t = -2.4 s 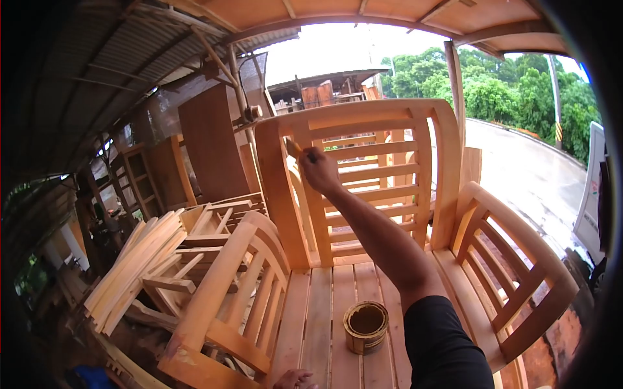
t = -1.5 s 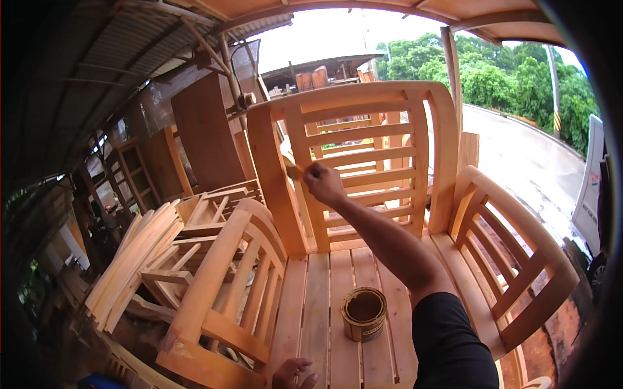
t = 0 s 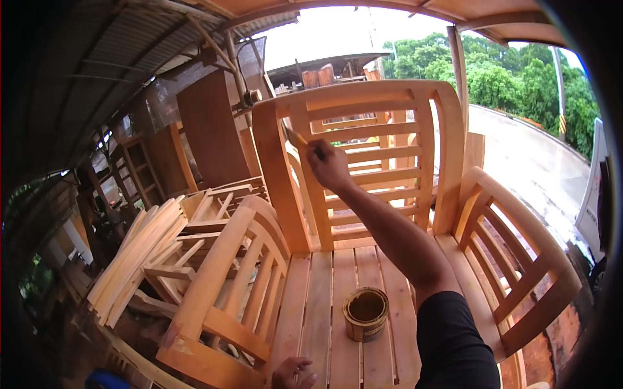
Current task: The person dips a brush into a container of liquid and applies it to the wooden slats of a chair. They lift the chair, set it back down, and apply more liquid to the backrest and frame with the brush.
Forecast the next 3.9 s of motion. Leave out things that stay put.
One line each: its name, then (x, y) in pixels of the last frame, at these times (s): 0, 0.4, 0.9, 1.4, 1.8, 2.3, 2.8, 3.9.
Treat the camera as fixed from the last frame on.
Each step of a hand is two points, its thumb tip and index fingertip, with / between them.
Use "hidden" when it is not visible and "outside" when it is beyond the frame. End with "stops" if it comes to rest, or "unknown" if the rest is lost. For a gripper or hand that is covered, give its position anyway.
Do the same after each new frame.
paintbrush with yellow and black handle: (305, 145) (307, 185) (312, 193) (310, 195) (314, 204) (315, 217) (320, 181) (312, 205)
right hand: (307, 149)/(311, 146) (309, 187)/(311, 183) (313, 192)/(316, 189) (312, 197)/(316, 194) (316, 204)/(319, 201) (318, 214)/(320, 216) (338, 180)/(332, 178) (321, 198)/(315, 205)

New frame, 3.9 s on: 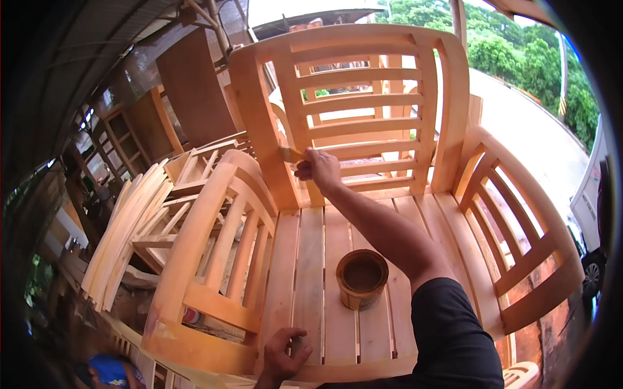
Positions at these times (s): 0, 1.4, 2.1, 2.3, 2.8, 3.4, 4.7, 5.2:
paintbrush with yellow and black handle: (299, 157) (313, 185) (324, 174) (326, 179) (292, 180) (294, 178) (380, 163) (417, 143)
open yellow can of wood stain: (362, 278) (362, 278) (324, 296) (291, 316) (289, 332) (293, 332) (281, 334) (285, 322)
left hand: (309, 348)/(303, 335) (339, 324)/(310, 292) (345, 317)/(326, 289) (316, 334)/(289, 309) (308, 351)/(274, 321) (300, 344)/(272, 315) (306, 320)/(282, 299) (312, 310)/(291, 290)
right hand: (308, 148)/(302, 156) (315, 175)/(313, 184) (328, 165)/(325, 170) (331, 165)/(330, 172) (281, 180)/(295, 180) (289, 173)/(296, 169) (386, 147)/(388, 151) (425, 128)/(426, 132)

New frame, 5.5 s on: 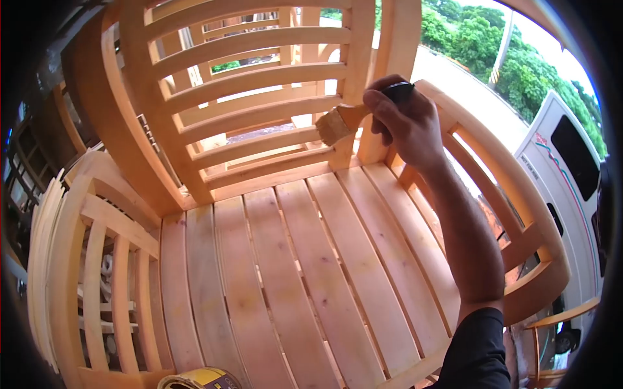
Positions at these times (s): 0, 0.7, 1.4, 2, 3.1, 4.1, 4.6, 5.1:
paintbrush with yellow and black handle: (359, 113) (348, 137) outside (162, 388) (188, 198) (182, 194) (182, 193) (171, 176)
open yellow can of wood stain: (200, 381) outside outside outside outside outside stops
left hand: (228, 357)/(196, 334) outside outside/(180, 383) outside/(173, 385) outside/(183, 387) outside/(187, 388) outside/(195, 387) outside/(196, 387)
right hand: (369, 95)/(367, 99) (382, 103)/(365, 116) outside (133, 366)/(155, 364) (205, 180)/(205, 187) (176, 185)/(186, 186) (175, 182)/(189, 185) (163, 169)/(178, 170)

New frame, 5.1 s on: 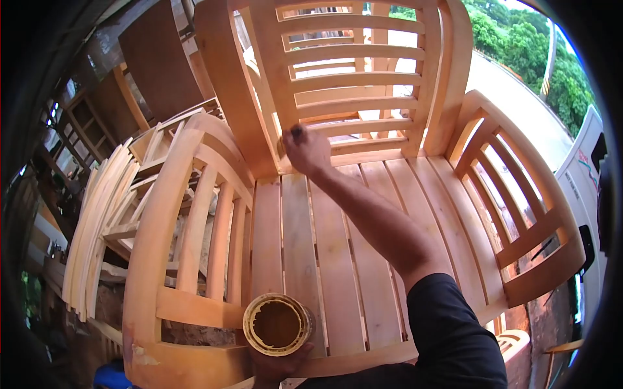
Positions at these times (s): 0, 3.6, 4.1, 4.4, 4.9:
paintbrush with yellow and black handle: (288, 139) (266, 48) (267, 29) (267, 43) (277, 143)
right hand: (284, 132)/(292, 137) (267, 40)/(271, 45) (266, 29)/(270, 30) (269, 42)/(274, 48) (275, 137)/(283, 137)

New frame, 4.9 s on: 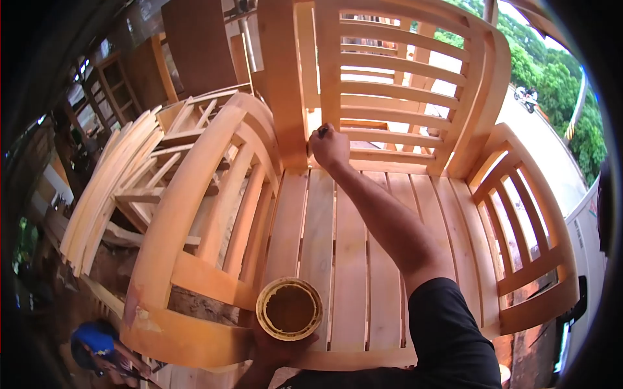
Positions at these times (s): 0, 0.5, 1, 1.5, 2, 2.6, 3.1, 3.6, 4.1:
paintbrush with yellow and black handle: (315, 137) (317, 146) (312, 145) (307, 149) (313, 148) (313, 150) (314, 155) (316, 147) (308, 151)
left hand: (318, 337)/(282, 299) (316, 336)/(277, 299) (313, 335)/(272, 296) (308, 333)/(264, 294) stops
right hand: (315, 131)/(322, 132) (313, 140)/(322, 140) (306, 142)/(317, 141) (302, 142)/(313, 142) (304, 144)/(315, 142) (306, 143)/(318, 142) (310, 141)/(320, 148) (309, 135)/(321, 138) (301, 139)/(313, 138)

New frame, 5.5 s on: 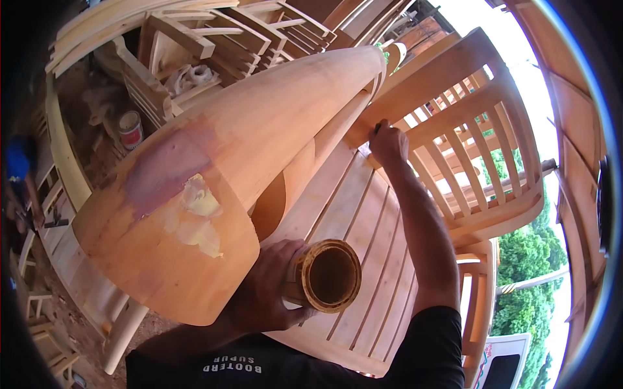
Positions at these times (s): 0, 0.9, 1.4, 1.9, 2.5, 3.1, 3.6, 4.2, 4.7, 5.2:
paintbrush with yellow and black handle: (375, 134) (384, 128) (381, 163) (385, 173) (394, 171) (448, 163) (382, 172) (391, 173) stops
left hand: (313, 303)/(303, 245) (311, 303)/(302, 243) (318, 304)/(304, 245) (317, 307)/(307, 246) (321, 309)/(311, 246) (331, 315)/(323, 253) (329, 314)/(322, 252) (324, 311)/(315, 247) (322, 308)/(314, 247) (329, 313)/(322, 248)
right hand: (372, 128)/(382, 129) (381, 123)/(390, 122) (384, 165)/(386, 160) (384, 178)/(385, 172) (391, 177)/(390, 171) (447, 163)/(450, 161) (381, 178)/(379, 172) (392, 175)/(393, 172) (393, 174)/(392, 172) (395, 171)/(396, 169)

